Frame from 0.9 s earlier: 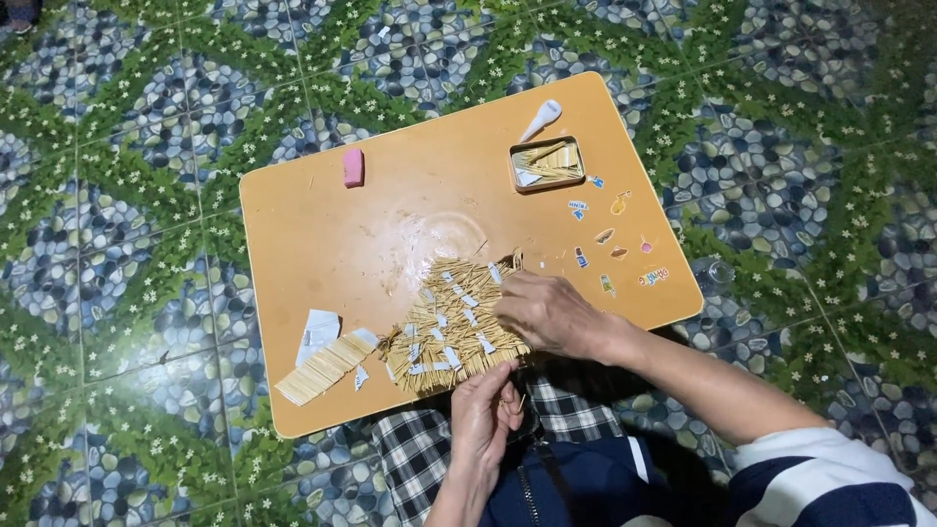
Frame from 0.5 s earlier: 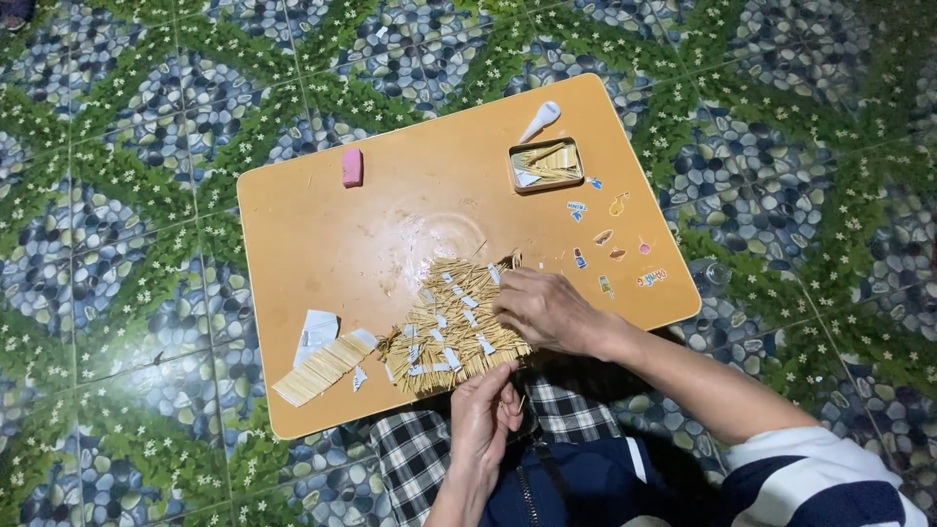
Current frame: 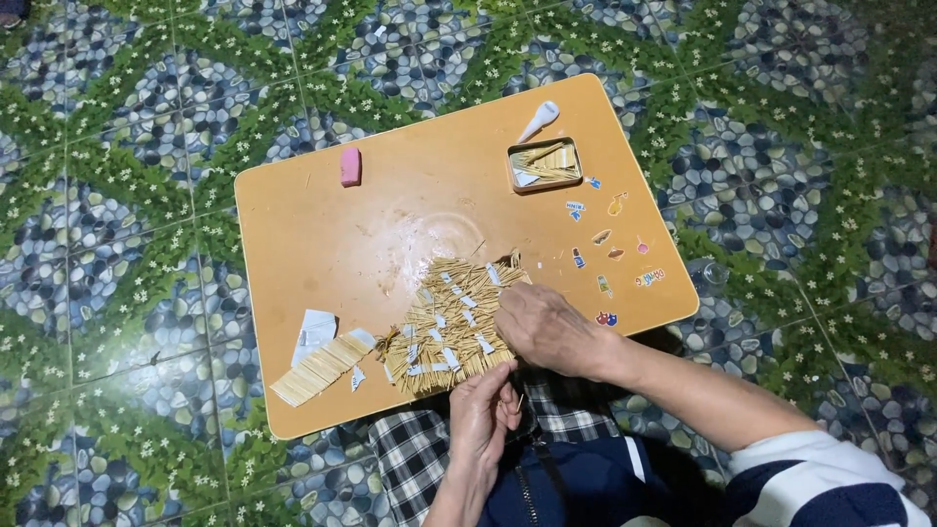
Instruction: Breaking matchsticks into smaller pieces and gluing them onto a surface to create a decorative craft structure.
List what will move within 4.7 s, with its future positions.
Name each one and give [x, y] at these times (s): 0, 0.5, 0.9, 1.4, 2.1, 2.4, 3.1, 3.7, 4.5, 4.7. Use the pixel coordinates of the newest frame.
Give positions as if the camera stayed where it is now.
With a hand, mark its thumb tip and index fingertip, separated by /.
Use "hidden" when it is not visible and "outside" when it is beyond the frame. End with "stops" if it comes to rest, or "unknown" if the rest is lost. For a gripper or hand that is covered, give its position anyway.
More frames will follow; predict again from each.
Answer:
right hand: [501, 322]/[514, 329] [492, 317]/[513, 319] [483, 316]/[498, 318] [490, 326]/[503, 327] [517, 323]/[513, 313] [507, 321]/[517, 322] [522, 340]/[530, 342] [518, 342]/[528, 344] [514, 338]/[525, 343] [511, 333]/[522, 338]

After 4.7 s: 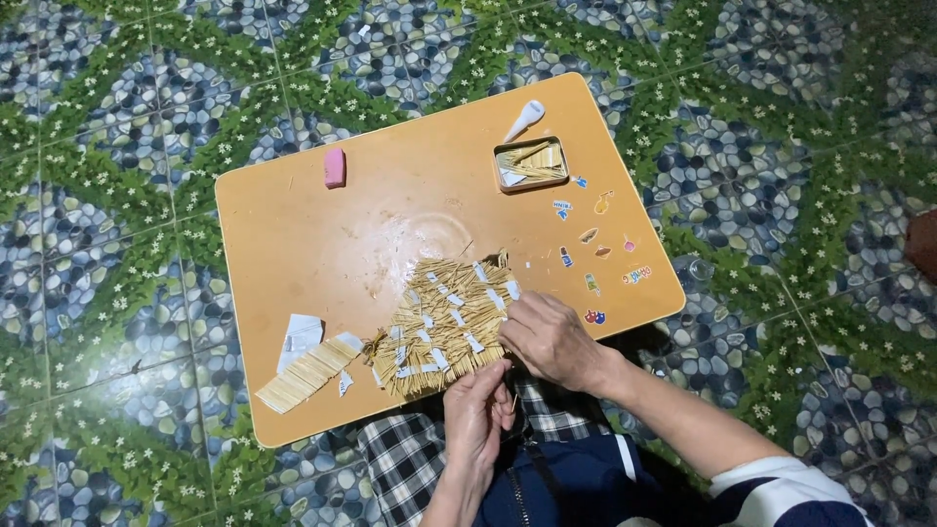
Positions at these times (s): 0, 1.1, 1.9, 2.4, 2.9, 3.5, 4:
right hand: [500, 332]/[510, 337] [519, 391]/[522, 388] [521, 383]/[516, 380] [518, 335]/[527, 337] [505, 334]/[518, 336] stops

